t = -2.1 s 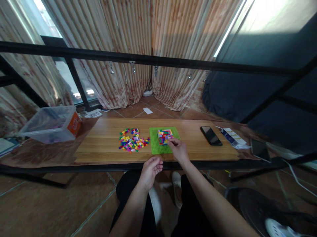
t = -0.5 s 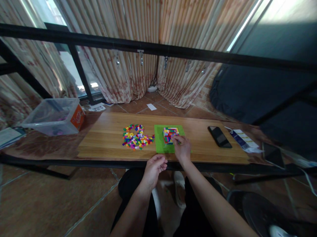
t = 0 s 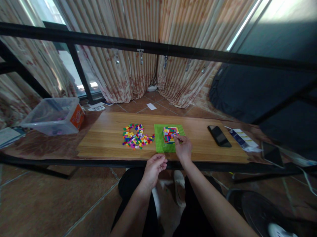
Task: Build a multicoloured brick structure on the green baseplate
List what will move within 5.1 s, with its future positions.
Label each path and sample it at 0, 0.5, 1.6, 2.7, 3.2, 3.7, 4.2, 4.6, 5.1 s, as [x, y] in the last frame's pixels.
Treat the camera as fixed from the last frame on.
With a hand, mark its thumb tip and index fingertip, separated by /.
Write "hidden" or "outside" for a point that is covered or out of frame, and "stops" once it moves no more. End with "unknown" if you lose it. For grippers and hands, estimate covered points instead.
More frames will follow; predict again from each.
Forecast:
handful of multicoloured bricks: hidden hidden hidden hidden hidden [140, 132] [149, 130] [143, 158] [142, 159]
left hand: [166, 157]/[165, 158] [166, 157]/[165, 158] [167, 156]/[165, 157] [154, 154]/[153, 157] [149, 153]/[150, 156] [151, 154]/[152, 156] [144, 149]/[149, 151] [137, 148]/[145, 146] [140, 151]/[141, 149]
right hand: [176, 137]/[174, 138] [175, 135]/[176, 137] [174, 134]/[174, 138] [151, 143]/[150, 139] [133, 130]/[135, 124] [141, 133]/[138, 131] [146, 131]/[145, 128] [142, 162]/[136, 157] [155, 144]/[149, 139]

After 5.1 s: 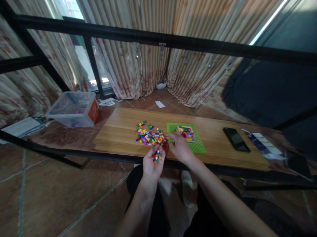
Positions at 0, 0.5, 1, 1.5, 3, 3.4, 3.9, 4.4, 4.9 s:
left hand: [154, 148]/[156, 147] [158, 147]/[161, 148] [159, 147]/[162, 148] [155, 147]/[159, 146] [160, 148]/[165, 148] stops
right hand: [170, 142]/[163, 137] [168, 138]/[162, 137] [163, 134]/[160, 134] [159, 153]/[154, 152] [191, 137]/[187, 136] [189, 137]/[184, 136] [188, 136]/[184, 135] [192, 132]/[192, 132] [187, 133]/[189, 131]

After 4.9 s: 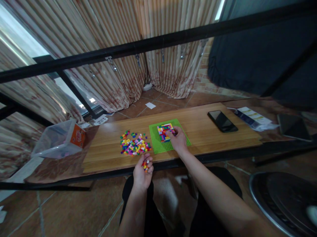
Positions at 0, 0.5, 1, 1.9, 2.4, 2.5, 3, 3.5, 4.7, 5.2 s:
handful of multicoloured bricks: [147, 165] [148, 166] [151, 163] stops
small yellow brick: hidden hidden hidden [160, 152] [175, 136] [177, 136] [177, 134] [175, 133] [172, 131] [171, 132]
right hand: [168, 131]/[171, 128] [178, 128]/[177, 126] [158, 164]/[154, 164] [160, 153]/[159, 153] [175, 136]/[172, 135] [177, 136]/[174, 135] [177, 136]/[173, 134] [175, 135]/[172, 134] [172, 132]/[172, 131] [170, 131]/[172, 131]

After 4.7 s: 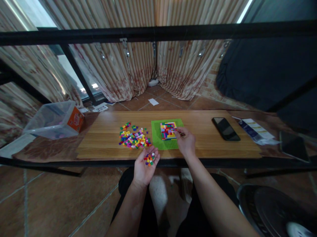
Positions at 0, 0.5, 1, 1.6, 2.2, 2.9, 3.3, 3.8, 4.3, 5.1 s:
small yellow brick: hidden hidden hidden hidden [157, 151] [157, 151] [177, 132] [177, 131] [174, 131] [174, 130]
left hand: [146, 149]/[152, 148] [146, 149]/[152, 148] [145, 148]/[154, 146] [146, 148]/[155, 145] [155, 149]/[158, 154] [159, 152]/[158, 157] [157, 151]/[158, 154] stops
right hand: [176, 131]/[175, 130] [173, 130]/[174, 130] [174, 130]/[174, 129] [158, 155]/[153, 155] [160, 152]/[159, 154] [159, 151]/[155, 154] [179, 134]/[176, 133] [178, 132]/[175, 133] [174, 132]/[173, 131] [173, 130]/[173, 129]

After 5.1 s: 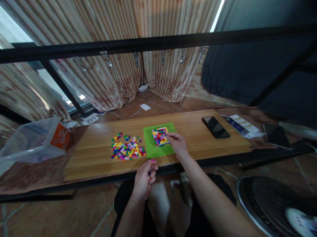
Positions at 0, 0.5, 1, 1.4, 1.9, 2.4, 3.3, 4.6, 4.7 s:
small pink brick: [154, 161] [154, 162] [153, 162] [153, 162] [167, 143] [172, 139] [169, 137] hidden hidden
small yellow brick: hidden hidden hidden hidden [151, 162] [152, 162] [152, 161] [150, 160] [154, 155]
right hand: [166, 136]/[166, 135] [169, 136]/[167, 136] [154, 162]/[149, 164] [153, 162]/[150, 166] [168, 145]/[164, 143] [173, 139]/[171, 139] [168, 138]/[169, 136] [152, 161]/[149, 162] [155, 156]/[152, 157]

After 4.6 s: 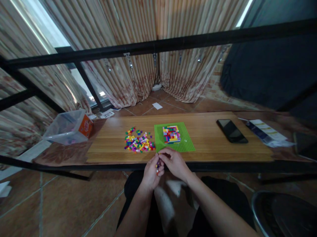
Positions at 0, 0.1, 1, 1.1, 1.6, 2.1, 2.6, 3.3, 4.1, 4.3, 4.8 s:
small yellow brick: [158, 154] [162, 150] [182, 136] [181, 135] [180, 133] [182, 134] [178, 133] hidden hidden hidden hidden
left hand: [159, 153]/[161, 159] [159, 153]/[163, 158] [161, 153]/[164, 157] [161, 153]/[164, 157] [161, 153]/[164, 157] [161, 154]/[164, 158] [162, 154]/[164, 158] [149, 150]/[162, 158] [161, 156]/[161, 159] stops
right hand: [160, 155]/[157, 156] [164, 151]/[161, 151] [182, 136]/[179, 135] [181, 136]/[178, 135] [181, 137]/[178, 133] [181, 133]/[180, 132] [178, 133]/[178, 132] [163, 155]/[160, 153] [163, 154]/[160, 154] [163, 154]/[160, 156] [163, 153]/[159, 153]

